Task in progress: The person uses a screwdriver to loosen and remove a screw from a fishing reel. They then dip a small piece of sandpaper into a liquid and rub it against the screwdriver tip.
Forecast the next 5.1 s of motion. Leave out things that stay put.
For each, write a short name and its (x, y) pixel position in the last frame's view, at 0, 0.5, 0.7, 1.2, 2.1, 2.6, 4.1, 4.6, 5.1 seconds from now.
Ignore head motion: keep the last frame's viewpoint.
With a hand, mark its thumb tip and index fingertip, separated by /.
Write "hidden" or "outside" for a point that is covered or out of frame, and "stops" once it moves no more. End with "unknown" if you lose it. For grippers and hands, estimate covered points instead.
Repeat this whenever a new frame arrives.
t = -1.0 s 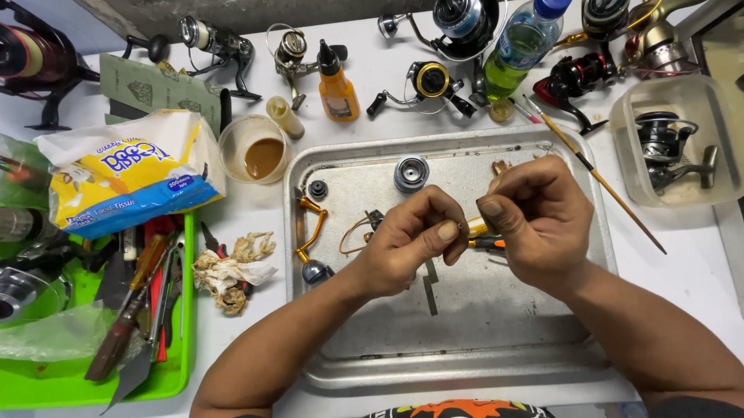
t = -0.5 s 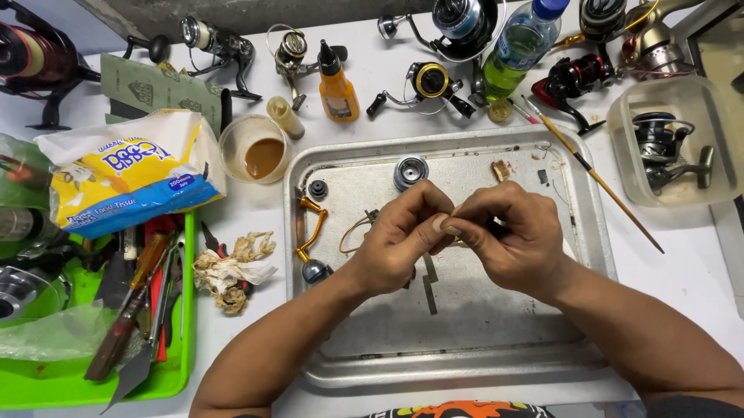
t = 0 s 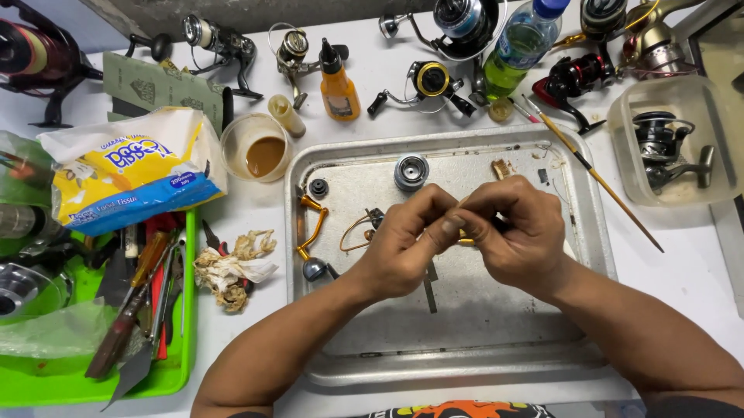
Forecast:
small piece of sandpaper: (452, 212) (471, 192) (456, 209) (447, 207) (451, 201) (463, 197) (446, 210) (492, 167) (459, 197)
left hand: (456, 220)/(461, 228) (453, 220)/(469, 221) (449, 215)/(464, 215) (458, 222)/(461, 230) (454, 216)/(462, 216) (461, 221)/(469, 224) (449, 217)/(459, 233) (441, 212)/(455, 216) (437, 206)/(448, 206)
right hand: (456, 210)/(467, 208) (478, 186)/(488, 184) (455, 209)/(468, 207) (447, 207)/(459, 209) (452, 201)/(463, 203) (465, 192)/(474, 188) (448, 211)/(455, 208) (497, 168)/(497, 168) (467, 197)/(465, 185)

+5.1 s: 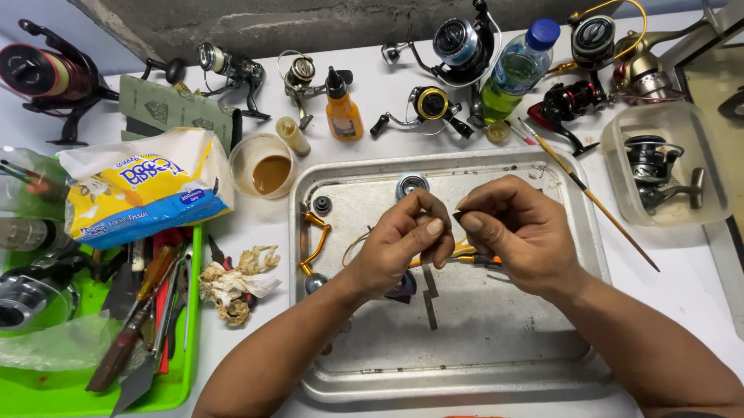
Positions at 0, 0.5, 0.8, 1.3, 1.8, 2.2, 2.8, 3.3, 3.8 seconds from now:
small piece of sandpaper: (458, 216) (442, 221) (443, 217) (442, 224) (441, 227) (442, 220) (446, 223) (442, 226) (442, 233)
left hand: (436, 224)/(448, 225) (442, 229)/(449, 231) (452, 231)/(457, 230) (450, 232)/(456, 239) (449, 233)/(452, 243) (450, 240)/(448, 245) (443, 231)/(448, 230) (449, 236)/(450, 243) (445, 240)/(443, 247)
right hand: (465, 216)/(463, 205) (439, 230)/(441, 215) (445, 223)/(445, 213) (444, 231)/(442, 219) (445, 231)/(444, 222) (445, 219)/(451, 213) (438, 230)/(443, 221) (438, 235)/(441, 225) (447, 240)/(443, 218)

